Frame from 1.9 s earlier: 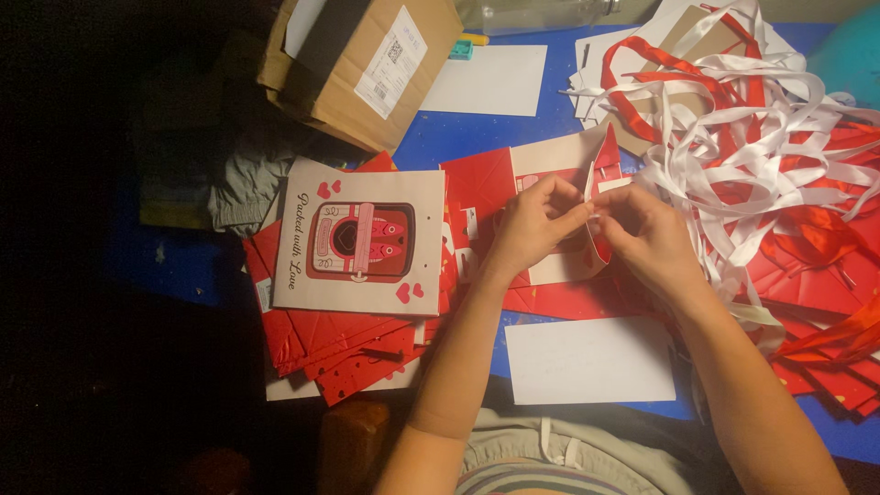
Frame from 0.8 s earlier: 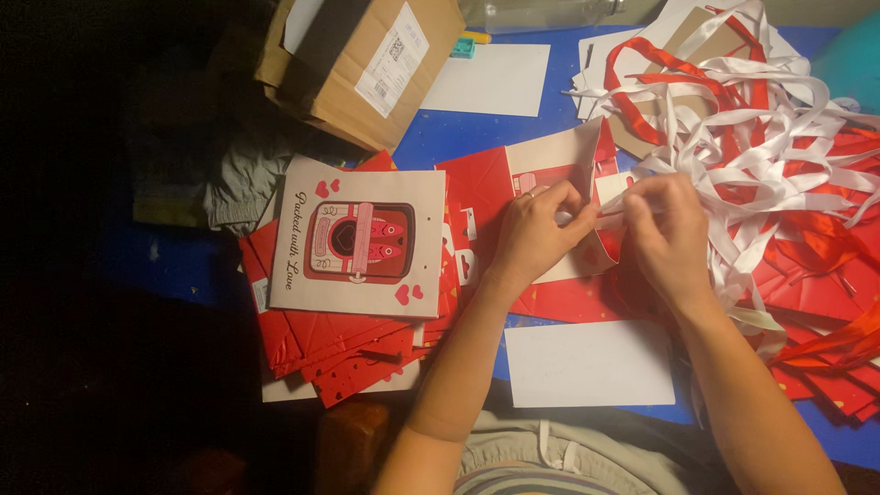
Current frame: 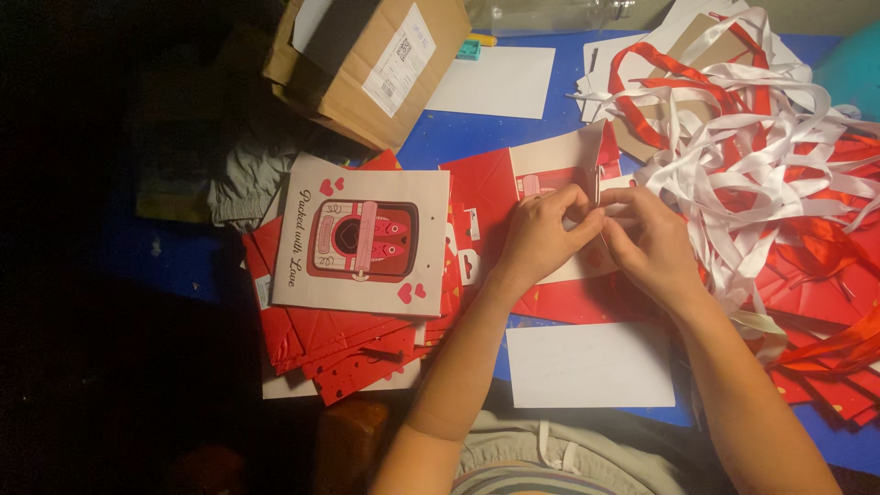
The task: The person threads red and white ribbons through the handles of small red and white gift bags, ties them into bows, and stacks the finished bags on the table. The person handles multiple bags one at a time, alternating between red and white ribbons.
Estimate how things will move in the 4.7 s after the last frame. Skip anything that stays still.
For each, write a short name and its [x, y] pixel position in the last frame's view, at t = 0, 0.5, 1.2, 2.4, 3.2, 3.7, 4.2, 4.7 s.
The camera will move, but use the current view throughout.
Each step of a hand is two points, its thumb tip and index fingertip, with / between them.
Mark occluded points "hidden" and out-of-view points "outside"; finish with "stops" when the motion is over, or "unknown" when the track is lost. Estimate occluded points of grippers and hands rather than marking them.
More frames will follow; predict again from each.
white ribbon: [609, 210] [607, 216] [610, 227] [620, 230] [631, 228] [617, 232] [613, 233] [625, 230]
left hand: [602, 214]/[581, 215] [591, 227]/[569, 218] [606, 240]/[586, 232] [593, 232]/[590, 228] [604, 237]/[601, 229] [596, 239]/[592, 234] stops
right hand: [609, 220]/[610, 197] [620, 209]/[626, 204] [616, 250]/[614, 233] [622, 242]/[622, 228] [626, 230]/[637, 229] [628, 235]/[628, 226] [618, 240]/[619, 224] [630, 235]/[638, 232]

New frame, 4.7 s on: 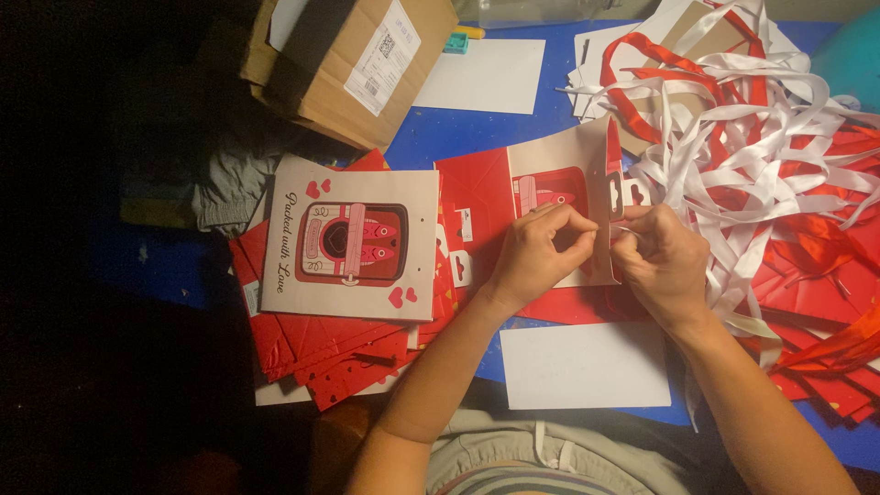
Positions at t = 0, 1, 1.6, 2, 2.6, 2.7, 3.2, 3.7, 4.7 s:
white 'Packed with Love' gift bag: [532, 210] [538, 220] [536, 219] [530, 214] [530, 215] [530, 215] [529, 214] [534, 209] [580, 169]
white ribbon: [620, 226] [596, 240] [597, 225] [610, 229] [615, 231] [613, 231] [602, 233] [771, 186] hidden
left hand: [593, 235]/[587, 230] [580, 244]/[559, 219] [578, 249]/[554, 256] [572, 231]/[569, 207] [582, 239]/[575, 232] [581, 240]/[575, 235] [588, 241]/[575, 228] [557, 237]/[546, 217] [609, 310]/[611, 315]
right hand: [626, 231]/[634, 228] [616, 234]/[617, 237] [611, 220]/[610, 223] [595, 237]/[592, 217] [604, 234]/[599, 223] [605, 236]/[601, 224] [612, 232]/[596, 222] [775, 213]/[801, 169] [678, 225]/[665, 208]

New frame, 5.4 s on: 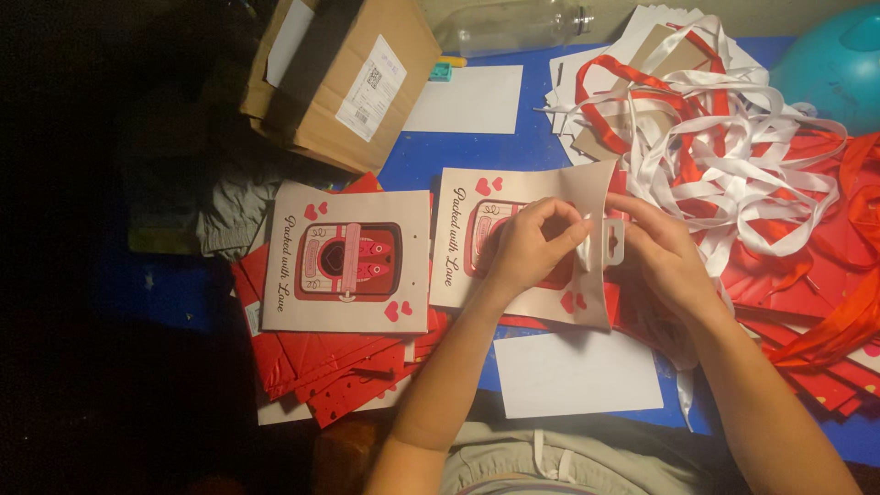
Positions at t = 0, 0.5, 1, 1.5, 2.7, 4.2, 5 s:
white ribbon: [587, 241] [582, 240] [573, 240] [572, 242] [563, 220] [545, 212] [563, 231]
left hand: [590, 225]/[577, 225] [578, 235]/[565, 233] [566, 230]/[557, 232] [571, 221]/[563, 216] [569, 206]/[562, 200] [561, 199]/[553, 195] [586, 223]/[576, 218]
right hand: [624, 228]/[602, 205] [611, 233]/[607, 233] [611, 231]/[597, 224] [602, 235]/[588, 226] [608, 233]/[594, 221] stops

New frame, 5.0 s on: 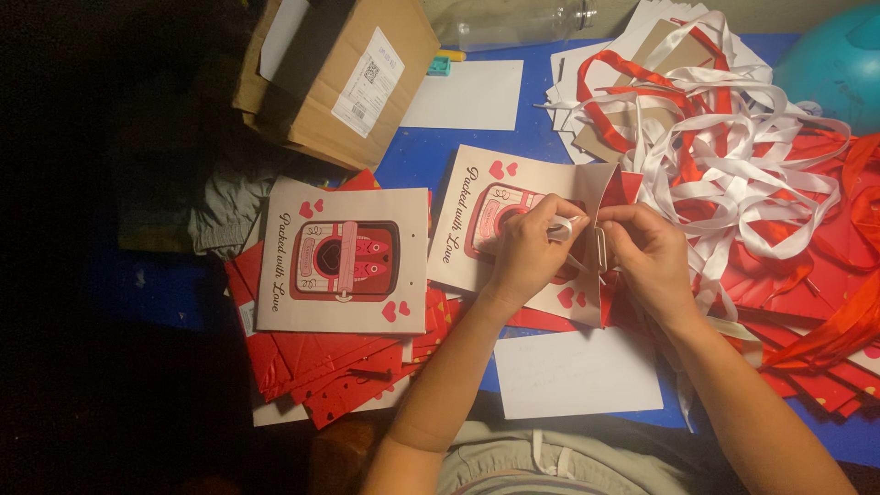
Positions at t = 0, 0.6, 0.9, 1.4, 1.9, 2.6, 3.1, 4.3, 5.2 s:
white 'Packed with Love' gift bag: [523, 231] [522, 231] [521, 237] [523, 213] [514, 208] stops
white ribbon: [562, 230] [565, 234] [565, 234] [522, 174] [512, 171] [517, 170] [601, 223] [607, 220] [603, 203]
left hand: [585, 221]/[576, 216] [589, 229]/[588, 223] [592, 231]/[584, 221] [586, 220]/[562, 207] [612, 252]/[574, 221] [581, 226]/[562, 223] [581, 226]/[559, 219] [577, 230]/[554, 223] [582, 232]/[561, 225]
right hand: [607, 226]/[597, 222] [608, 225]/[603, 221] [602, 225]/[605, 216] [629, 228]/[644, 171] [640, 227]/[599, 194] [584, 242]/[586, 224] [627, 228]/[636, 199] [632, 215]/[636, 205] [582, 244]/[584, 230]

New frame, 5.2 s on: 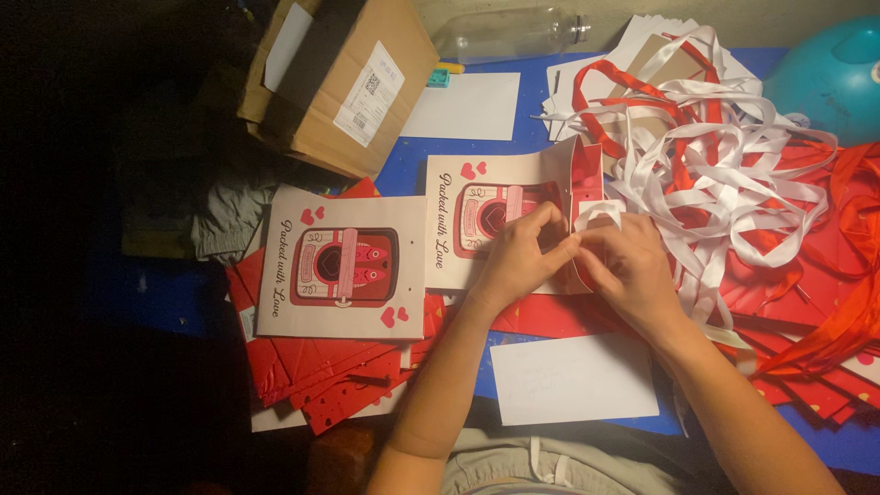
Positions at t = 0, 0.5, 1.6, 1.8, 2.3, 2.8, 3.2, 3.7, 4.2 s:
white 'Packed with Love' gift bag: [509, 220] [511, 220] [509, 219] [511, 219] [510, 220] [514, 222] [511, 225] [530, 237] [341, 276]
white ribbon: [600, 212] [600, 207] [605, 207] [605, 207] [598, 216] [723, 187] hidden hidden hidden
left hand: [578, 240]/[558, 233] [582, 242]/[564, 236] [575, 241]/[567, 233] [573, 248]/[566, 239] [579, 244]/[566, 221] [571, 235]/[561, 206] [586, 272]/[587, 239] [619, 409]/[625, 410] [572, 398]/[578, 390]
right hand: [579, 252]/[581, 238] [582, 256]/[583, 231] [586, 251]/[596, 241] [587, 251]/[598, 243] [598, 253]/[591, 237] [749, 221]/[772, 181] [629, 262]/[667, 188] [649, 274]/[645, 217] [478, 267]/[466, 229]

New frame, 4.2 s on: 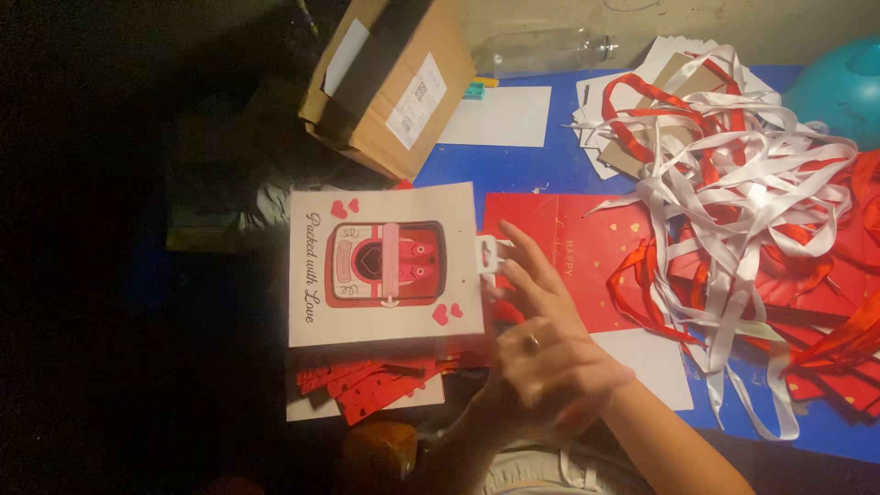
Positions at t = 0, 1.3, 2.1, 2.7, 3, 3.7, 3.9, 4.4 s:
left hand: [610, 385]/[619, 373] [628, 208]/[598, 201] [613, 190]/[584, 207] [557, 165]/[543, 186] [523, 158]/[518, 185] [470, 167]/[480, 196] [486, 160]/[493, 186] [627, 200]/[606, 204]
right hand: [510, 265]/[497, 231] [660, 229]/[660, 207] [661, 223]/[654, 203] [642, 259]/[652, 190] [708, 249]/[689, 207] [685, 240]/[664, 209] [672, 256]/[644, 226] [675, 245]/[656, 225]

